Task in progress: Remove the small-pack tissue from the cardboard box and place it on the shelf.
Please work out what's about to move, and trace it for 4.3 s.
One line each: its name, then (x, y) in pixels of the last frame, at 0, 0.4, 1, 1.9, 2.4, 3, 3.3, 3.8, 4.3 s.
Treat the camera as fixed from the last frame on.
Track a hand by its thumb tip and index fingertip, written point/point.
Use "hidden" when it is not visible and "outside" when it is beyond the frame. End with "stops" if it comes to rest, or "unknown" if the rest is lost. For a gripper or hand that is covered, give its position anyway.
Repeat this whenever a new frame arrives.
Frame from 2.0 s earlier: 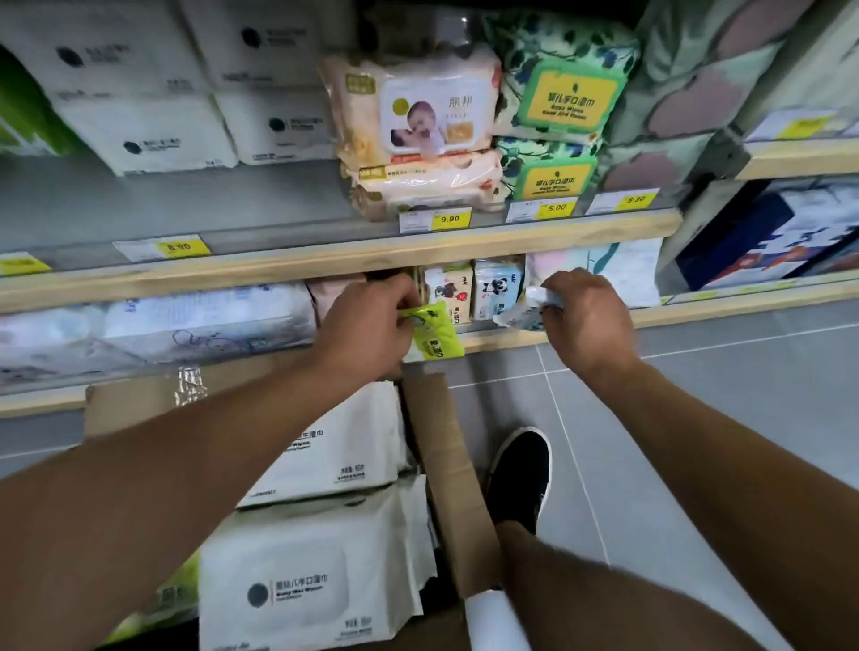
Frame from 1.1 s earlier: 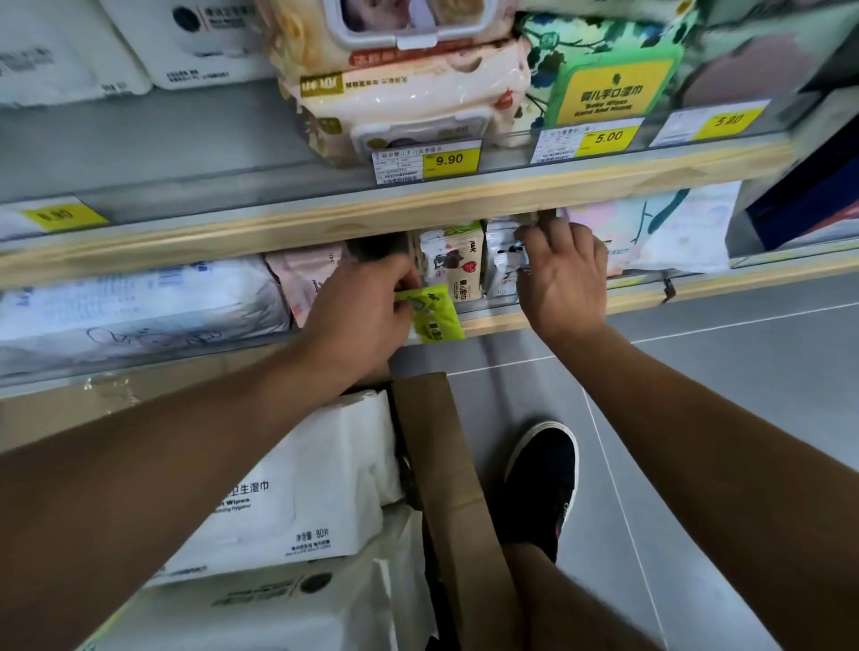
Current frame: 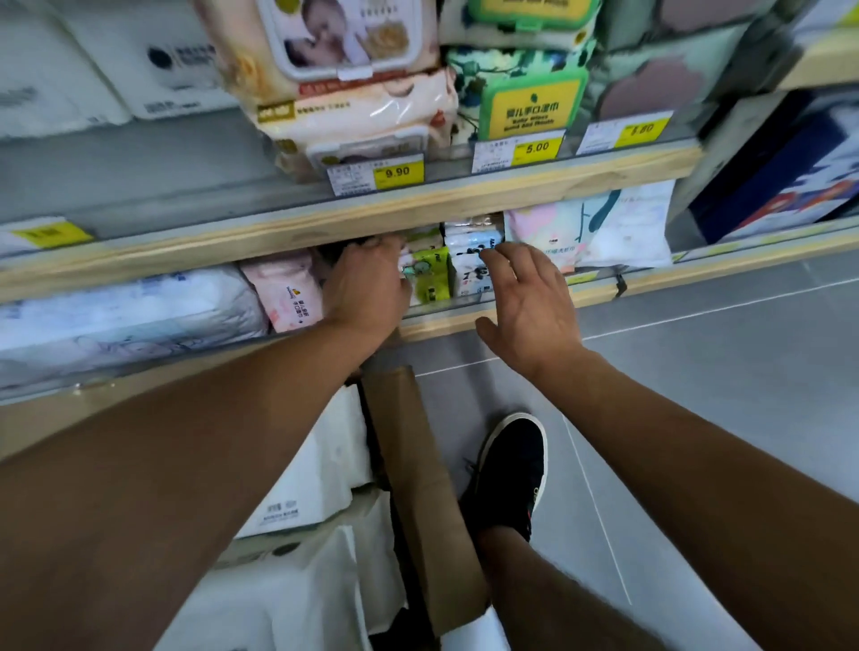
small green tissue pack: hidden hidden outside (49, 520) outside outside outside (353, 374) (415, 308)
small beige tissue pack: hidden hidden outside (84, 521) (25, 552) outside (97, 450) (504, 353) (489, 282)
left hand: (403, 276)/(401, 242) (248, 386)/(255, 315) outside (29, 539)/(28, 468) outside outside outside (316, 368)/(330, 342) (394, 307)/(403, 287)
right hand: (484, 320)/(487, 251) (353, 379)/(351, 278) outside (99, 534)/(83, 449) (44, 525)/(44, 502) outside (150, 406)/(162, 377) (559, 333)/(556, 327) (521, 288)/(510, 278)

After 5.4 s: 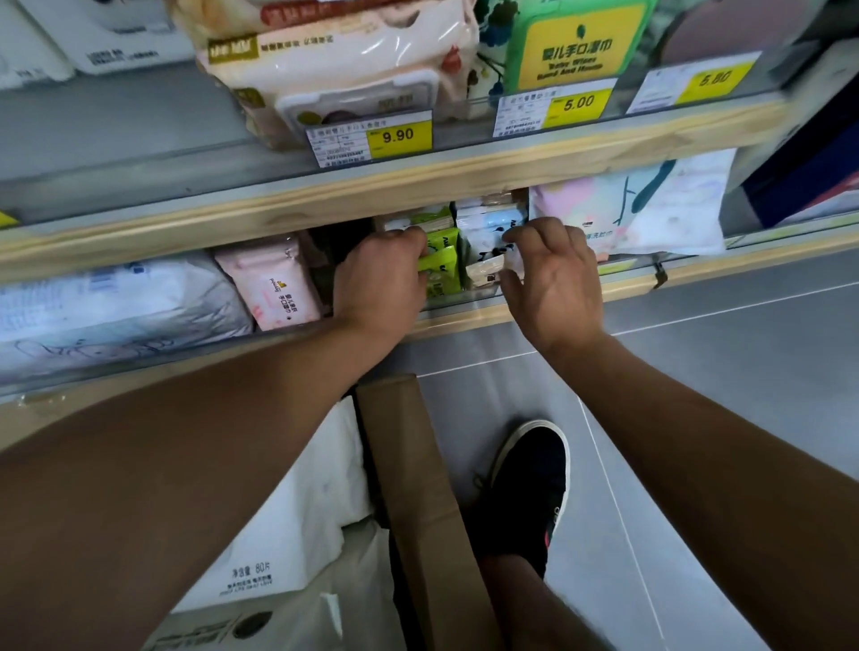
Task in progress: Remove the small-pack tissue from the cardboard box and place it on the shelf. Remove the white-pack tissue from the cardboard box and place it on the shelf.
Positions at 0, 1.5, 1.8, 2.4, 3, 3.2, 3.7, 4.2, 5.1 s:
white wet wipes pack: (289, 615) (289, 615) (289, 615) (231, 622) outside outside (319, 633) (311, 650) (108, 460)
white wet wipes pack: (289, 510) (289, 510) (289, 510) (289, 510) (289, 510) (289, 510) (227, 489) (206, 543) outside
left hand: (420, 269)/(422, 247) (138, 635)/(160, 514) outside outside outside outside (176, 561)/(149, 418) outside/(165, 482) outside
right hand: (511, 271)/(511, 239) outside/(273, 520) outside outside outside outside outside outside outside

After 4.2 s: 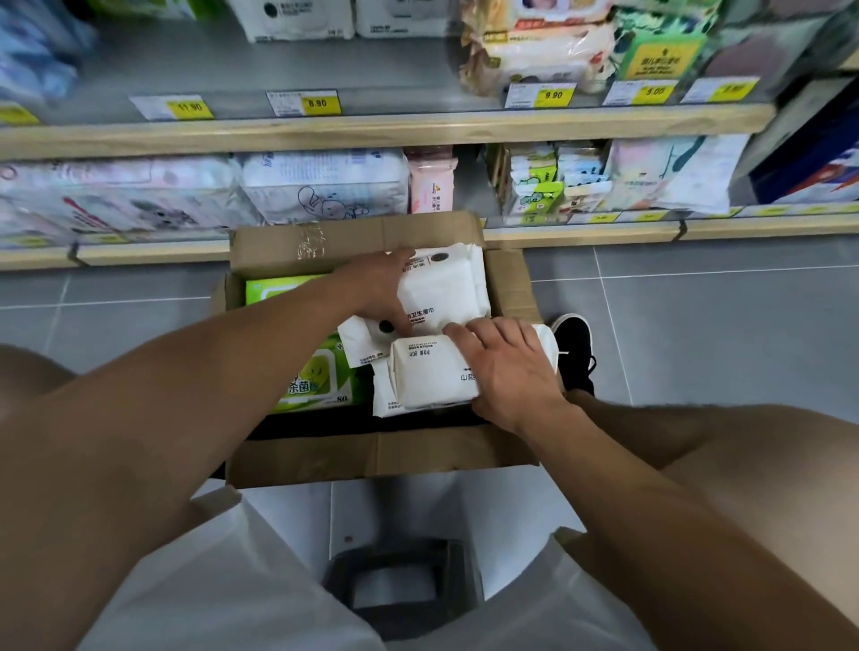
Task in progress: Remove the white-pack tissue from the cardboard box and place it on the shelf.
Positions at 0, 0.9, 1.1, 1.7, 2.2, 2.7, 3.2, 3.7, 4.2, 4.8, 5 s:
white wet wipes pack: (463, 368) (412, 220) (394, 135) outside (393, 21) (398, 12) (391, 9) (399, 11) (400, 38) stops
white wet wipes pack: (423, 295) (226, 161) (215, 135) (242, 76) (255, 79) (265, 55) outside (275, 17) (275, 29) stops
left hand: (412, 338)/(409, 259) (221, 213)/(151, 143) (212, 179)/(142, 110) (239, 112)/(174, 40) (256, 116)/(194, 48) (270, 103)/(205, 24) (257, 42)/outside (313, 37)/outside (329, 86)/(310, 20) (361, 346)/(356, 291) (382, 378)/(376, 321)
right hand: (476, 396)/(449, 320) (387, 252)/(423, 153) (376, 172)/(404, 59) (361, 14)/outside (416, 46)/outside (387, 63)/outside (367, 57)/outside (379, 54)/outside (381, 112)/(388, 27) (414, 362)/(414, 296) (436, 388)/(432, 327)

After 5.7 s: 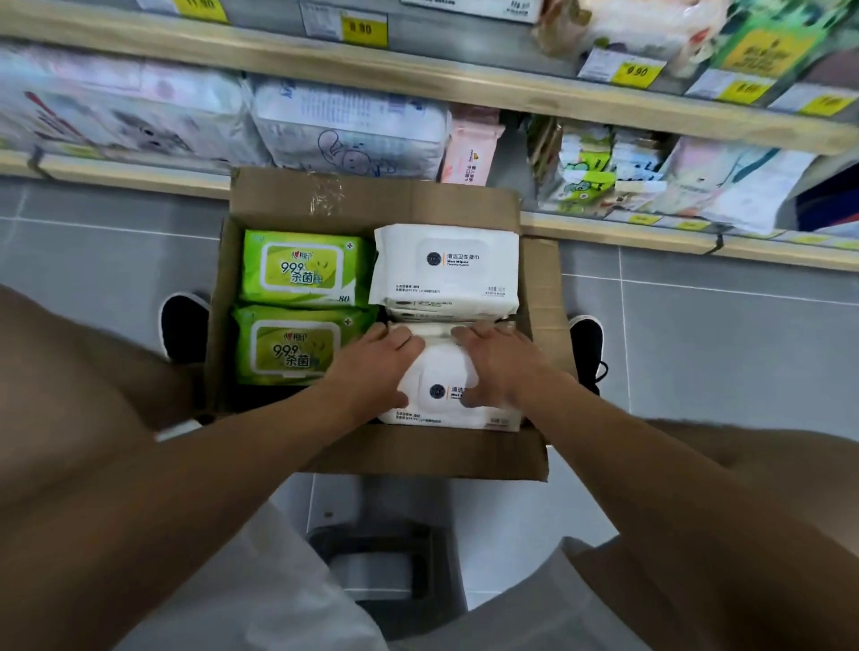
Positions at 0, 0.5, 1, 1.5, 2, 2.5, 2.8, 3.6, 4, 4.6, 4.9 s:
white wet wipes pack: (447, 380) (446, 384) (451, 385) (453, 379) (468, 274) (476, 5) outside outside outside stops
white wet wipes pack: (447, 270) (453, 268) (455, 292) (454, 286) (343, 144) outside outside outside outside outside outside
left hand: (403, 398)/(418, 344) (420, 292)/(415, 255) (434, 319)/(430, 259) (431, 330)/(432, 253) (330, 213)/(285, 113) (240, 64)/outside outside outside outside outside outside
right hand: (460, 399)/(455, 323) (456, 413)/(453, 339) (457, 410)/(459, 332) (461, 410)/(463, 332) (451, 321)/(492, 249) (457, 57)/outside outside outside outside outside (424, 21)/outside

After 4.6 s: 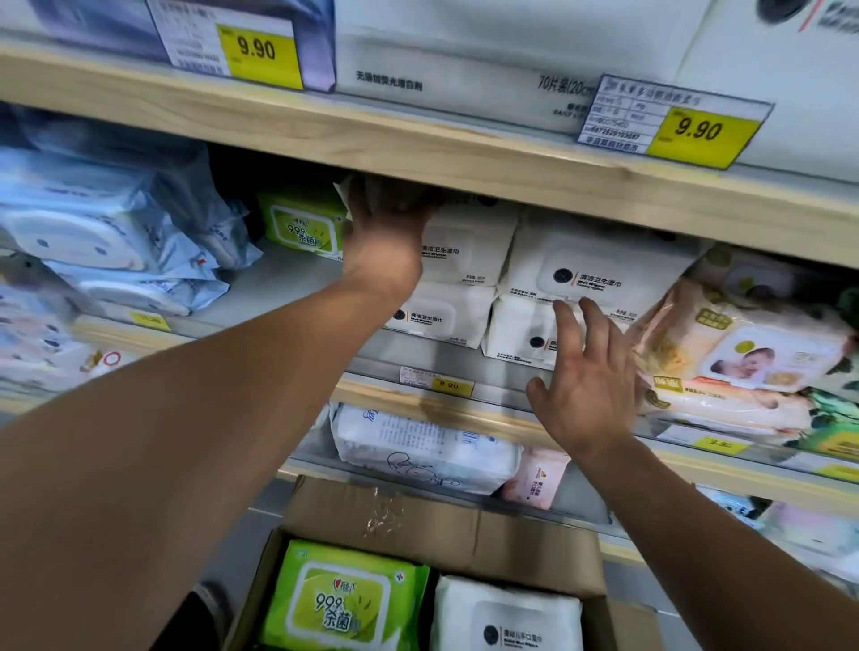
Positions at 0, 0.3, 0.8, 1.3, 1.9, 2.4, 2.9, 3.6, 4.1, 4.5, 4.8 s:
white wet wipes pack: (450, 242) (450, 242) (431, 229) stops
white wet wipes pack: outside outside outside outside outside outside outside outside outside outside (583, 514)
white wet wipes pack: (507, 619) (507, 619) (507, 619) (507, 619) (507, 619) (507, 619) (519, 643) outside (508, 614) (404, 519) (354, 458)
left hand: (404, 241)/(439, 180) (400, 249)/(450, 184) (438, 407)/(433, 334) outside/(486, 618) outside outside outside/(499, 581) outside/(473, 639) outside/(473, 562) (381, 600)/(354, 475) (346, 528)/(310, 418)
right hand: (536, 382)/(564, 305) (510, 400)/(535, 324) (470, 523)/(488, 434) outside outside outside outside outside outside outside/(600, 634) (589, 592)/(611, 459)

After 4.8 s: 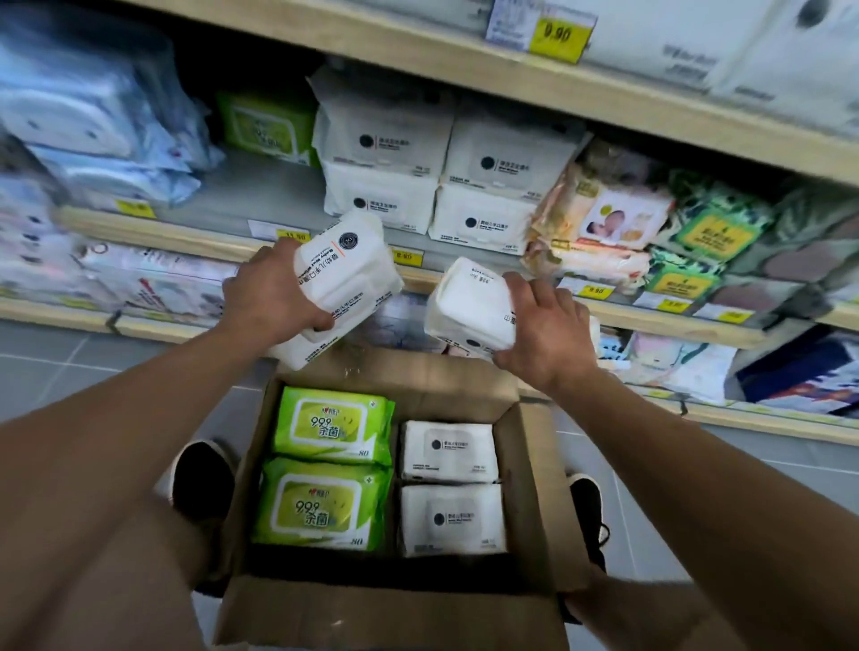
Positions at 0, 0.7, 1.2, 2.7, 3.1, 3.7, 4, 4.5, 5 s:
white wet wipes pack: (494, 313) (478, 225) (478, 223) (494, 224) stops
white wet wipes pack: (338, 285) (348, 235) (365, 184) (376, 197) (374, 197) (372, 196) (368, 203) stops
left hand: (337, 327)/(302, 259) (342, 277)/(310, 213) (346, 226)/(337, 153) (378, 226)/(370, 158) (378, 226)/(368, 158) (380, 236)/(375, 181) (366, 279)/(364, 227) (406, 256)/(416, 190) (348, 251)/(345, 181)
right hand: (496, 354)/(511, 272) (492, 243)/(476, 187) (477, 244)/(480, 187) (438, 220)/(435, 197) (448, 207)/(455, 201) (456, 283)/(466, 246) (454, 337)/(461, 299) (441, 279)/(453, 236) (434, 277)/(446, 233)

